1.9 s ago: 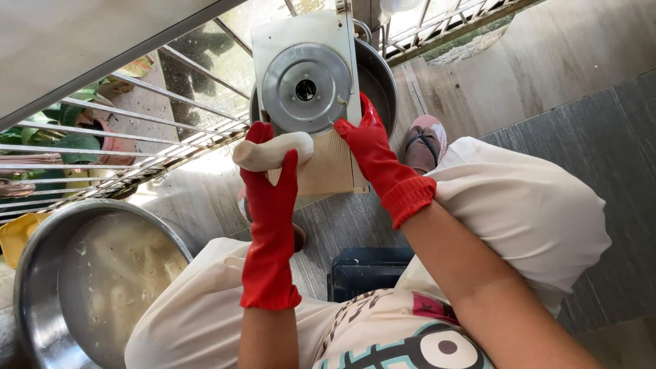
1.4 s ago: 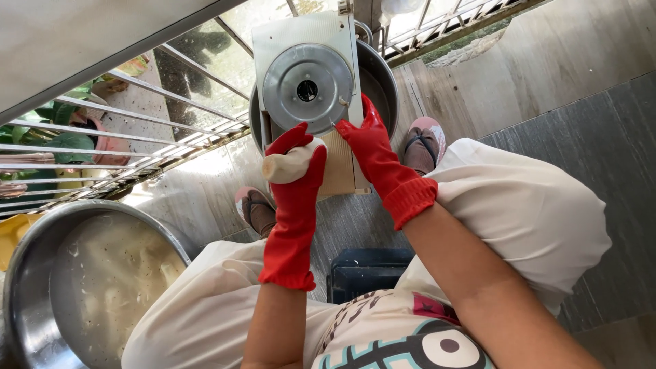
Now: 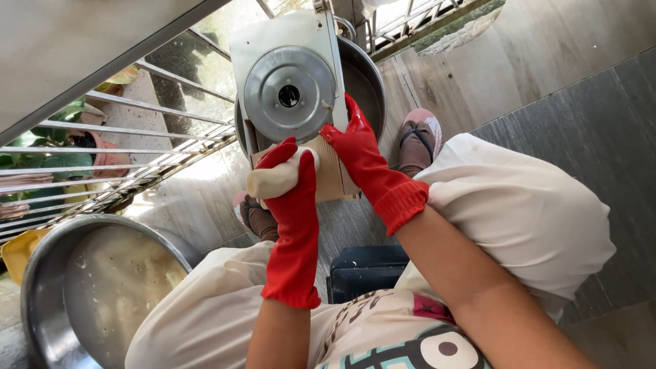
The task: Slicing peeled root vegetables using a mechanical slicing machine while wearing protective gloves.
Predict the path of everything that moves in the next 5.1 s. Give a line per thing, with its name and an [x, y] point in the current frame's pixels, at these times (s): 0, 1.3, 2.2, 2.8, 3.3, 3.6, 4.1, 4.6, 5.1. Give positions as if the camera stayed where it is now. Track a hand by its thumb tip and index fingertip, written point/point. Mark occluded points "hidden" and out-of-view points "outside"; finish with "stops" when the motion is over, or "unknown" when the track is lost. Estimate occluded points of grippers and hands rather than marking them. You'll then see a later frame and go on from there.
peeled white root vegetable: [281, 176] [270, 122] [269, 116] [276, 134] [279, 145] [280, 151] [276, 136] [271, 118] [270, 113]
left hand: [307, 157]/[283, 150] [298, 117]/[270, 109] [304, 113]/[250, 80] [312, 134]/[281, 112] [315, 133]/[279, 120] [316, 137]/[279, 125] [313, 124]/[275, 109] [313, 115]/[275, 100] [311, 104]/[268, 92]

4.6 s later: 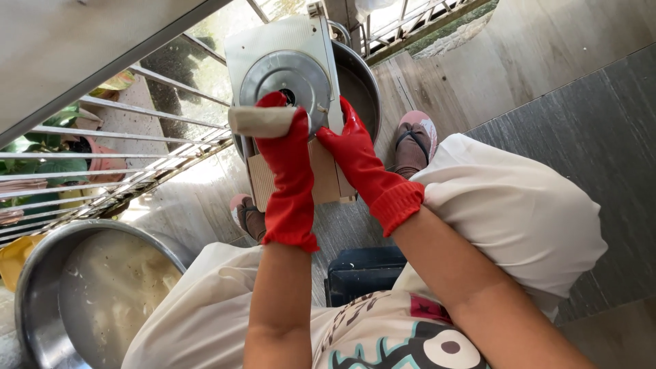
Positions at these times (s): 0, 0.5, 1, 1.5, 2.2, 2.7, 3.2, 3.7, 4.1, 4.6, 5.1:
peeled white root vegetable: [268, 121] [266, 116] [267, 114] [267, 121] [279, 168] [281, 157] [273, 142] [265, 127] [263, 123] [264, 127] [267, 140]
left hand: [310, 117]/[272, 103] [307, 106]/[264, 95] [306, 109]/[269, 93] [304, 109]/[264, 95] [304, 148]/[282, 135] [302, 148]/[281, 140] [299, 128]/[274, 116] [294, 113]/[263, 103] [289, 108]/[257, 98] [293, 114]/[264, 103] [292, 122]/[259, 111]

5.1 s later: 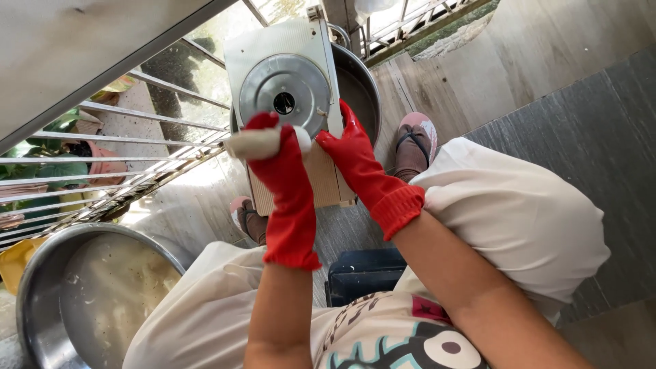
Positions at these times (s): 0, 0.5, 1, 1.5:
peeled white root vegetable: [265, 142] [268, 153] [270, 165] [259, 112]
left hand: [291, 124]/[258, 114] [295, 138]/[266, 127] [294, 145]/[267, 135] [280, 101]/[231, 66]

